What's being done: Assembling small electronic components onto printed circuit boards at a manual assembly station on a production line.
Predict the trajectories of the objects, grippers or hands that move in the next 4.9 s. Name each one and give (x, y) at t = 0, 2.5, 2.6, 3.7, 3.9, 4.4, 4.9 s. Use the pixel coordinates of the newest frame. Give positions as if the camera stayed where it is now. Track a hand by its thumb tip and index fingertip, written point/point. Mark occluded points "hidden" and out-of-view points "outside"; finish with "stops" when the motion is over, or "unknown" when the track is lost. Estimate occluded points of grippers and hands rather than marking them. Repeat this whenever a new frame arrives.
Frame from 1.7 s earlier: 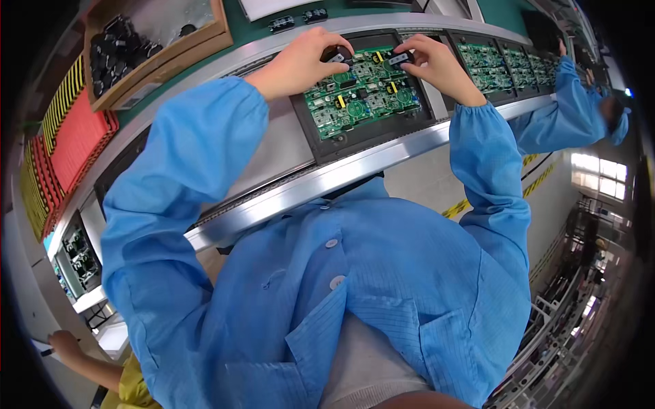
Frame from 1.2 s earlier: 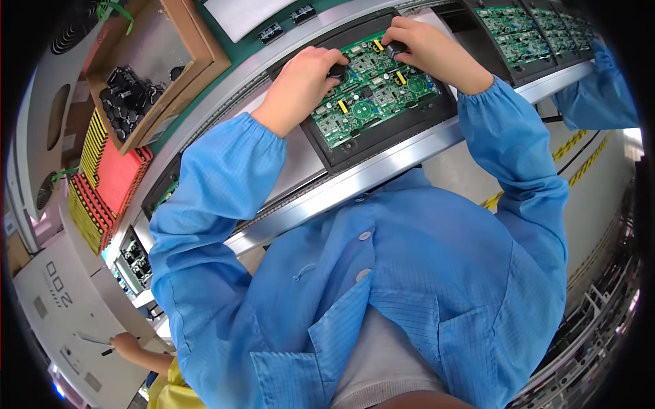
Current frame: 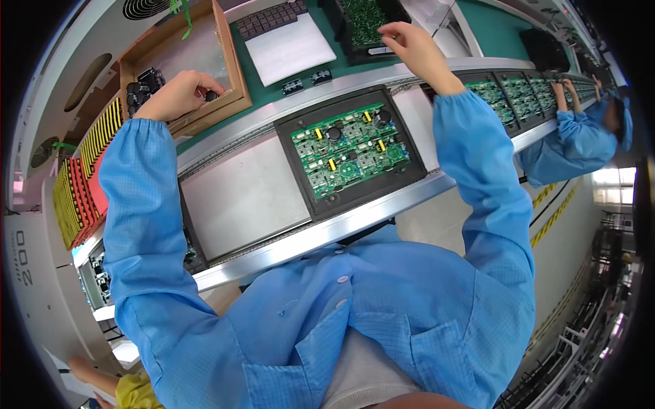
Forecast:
black cylindrical capacitor: (211, 96) (354, 165) (354, 165) (353, 168) stops
left hand: (202, 99)/(221, 88) (345, 175)/(355, 161) (345, 176)/(355, 161) (348, 177)/(354, 161) (347, 177)/(353, 160) (348, 177)/(354, 161) (344, 178)/(348, 162)
right hand: (384, 41)/(382, 29) (484, 121)/(489, 118) (479, 126)/(484, 121) (476, 129)/(479, 118) stops

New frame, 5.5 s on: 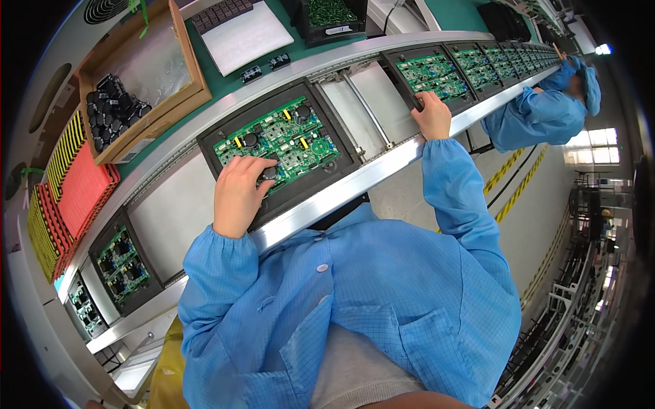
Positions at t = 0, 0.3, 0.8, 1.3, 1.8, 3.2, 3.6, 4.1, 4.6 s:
black cylindrical capacitor: hidden hidden hidden hidden hidden (311, 129) (317, 139) (314, 148) (317, 142)
left hand: (270, 183)/(271, 166) (270, 182)/(271, 162) (270, 178)/(277, 162) (235, 155)/(246, 133) (148, 109)/(170, 95) (301, 150)/(306, 128) (313, 158)/(314, 139) (312, 165)/(310, 148) (277, 20)/(277, 12)
right hand: (415, 108)/(417, 96) (416, 109)/(420, 96) (412, 51)/(412, 39) (339, 15)/(335, 9) outside (454, 84)/(457, 79) (452, 82)/(456, 81) (429, 62)/(430, 58) (283, 6)/outside

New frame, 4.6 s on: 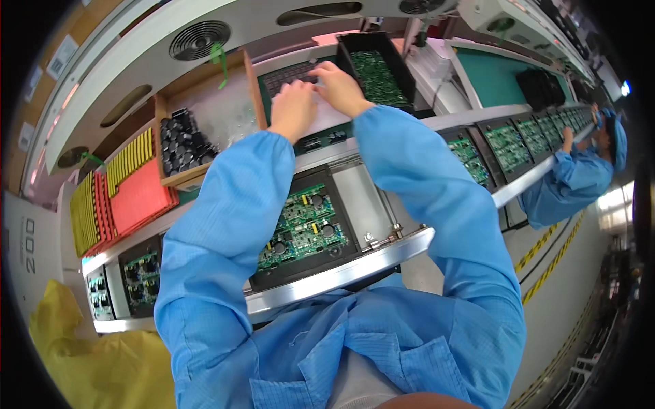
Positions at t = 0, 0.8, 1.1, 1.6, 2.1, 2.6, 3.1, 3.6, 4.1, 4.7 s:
flat black rectangular component: hidden (329, 88) (472, 114) (466, 143) (468, 149) (469, 156) (471, 164) (470, 165) hidden hidden
flat black rectangular component: hidden hidden (331, 75) (440, 147) (444, 157) (449, 167) (445, 175) (444, 177) hidden hidden
left hand: (310, 102)/(310, 94) (288, 87)/(288, 83) (335, 79)/(335, 72) (434, 146)/(435, 142) (431, 147)/(431, 142) (448, 166)/(452, 163) (439, 176)/(443, 170) (442, 176)/(441, 171) (438, 184)/(440, 183) (205, 169)/(203, 160)
right hand: (317, 86)/(311, 77) (333, 96)/(328, 84) (474, 120)/(475, 109) (466, 144)/(462, 136) (465, 144)/(462, 137) (473, 145)/(472, 136) (475, 165)/(473, 160) (474, 167)/(473, 162) (481, 181)/(479, 177) (473, 168)/(472, 163)

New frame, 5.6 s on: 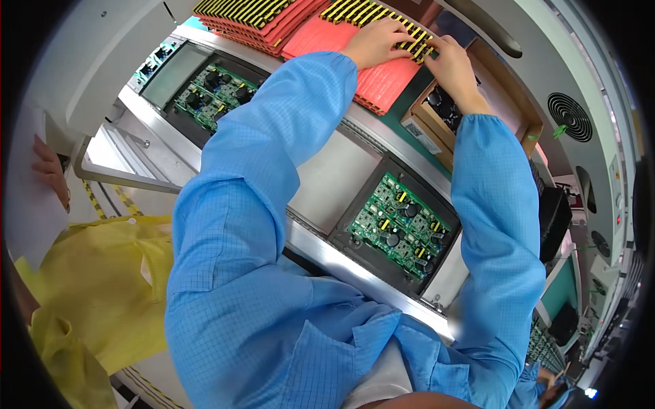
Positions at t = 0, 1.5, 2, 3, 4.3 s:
yellow box capacitors: (429, 53) (514, 306) (515, 306) (521, 321) (514, 327)
yellow box capacitors: hidden (388, 38) (378, 32) (495, 276) (493, 278)
left hand: (409, 54)/(411, 41) (392, 46)/(397, 36) (383, 36)/(390, 27) (491, 279)/(496, 275) (490, 279)/(495, 275)
right hand: (428, 53)/(428, 41) (507, 301)/(513, 294) (504, 297)/(509, 290) (503, 304)/(509, 301) (493, 313)/(499, 310)

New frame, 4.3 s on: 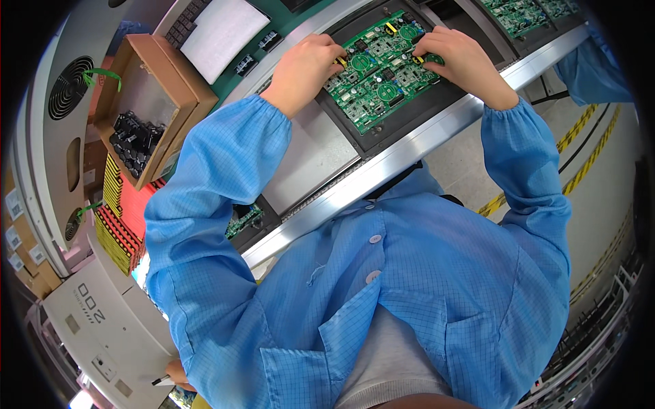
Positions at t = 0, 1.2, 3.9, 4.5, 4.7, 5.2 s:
yellow box capacitors: (419, 59) (404, 73) stops
yellow box capacitors: (341, 62) (370, 92) (354, 106) stops
left hand: (341, 68)/(341, 55) (364, 97)/(373, 91) (342, 83)/(344, 60) (348, 81)/(357, 68) (348, 84)/(351, 68) (336, 88)/(350, 67)
right hand: (429, 61)/(424, 50) (458, 39)/(453, 33) (407, 38)/(393, 26) (405, 46)/(391, 30) (416, 13)/(406, 2) (425, 10)/(421, 6)

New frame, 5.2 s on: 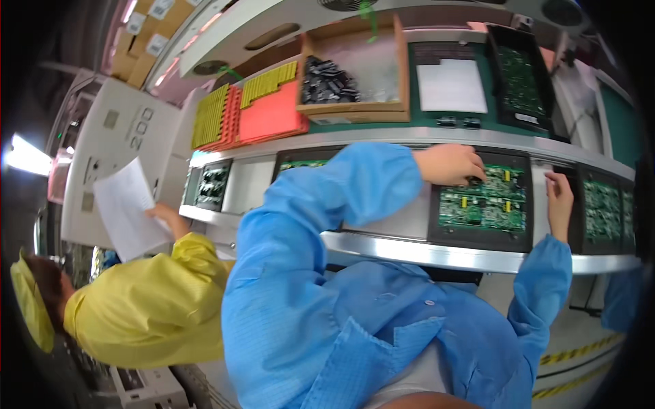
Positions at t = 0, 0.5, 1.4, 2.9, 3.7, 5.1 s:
black cylindrical capacitor: hidden (344, 81) (380, 80) (470, 214) stops
left hand: (467, 184)/(484, 180) (338, 78)/(345, 73) (382, 90)/(385, 71) (466, 223)/(477, 209) (463, 224)/(474, 211) (408, 201)/(414, 195)
right hand: (548, 180)/(548, 176) (553, 172)/(552, 162) (534, 96)/(532, 89) (615, 214)/(616, 208) (609, 231)/(612, 226) (593, 231)/(601, 224)

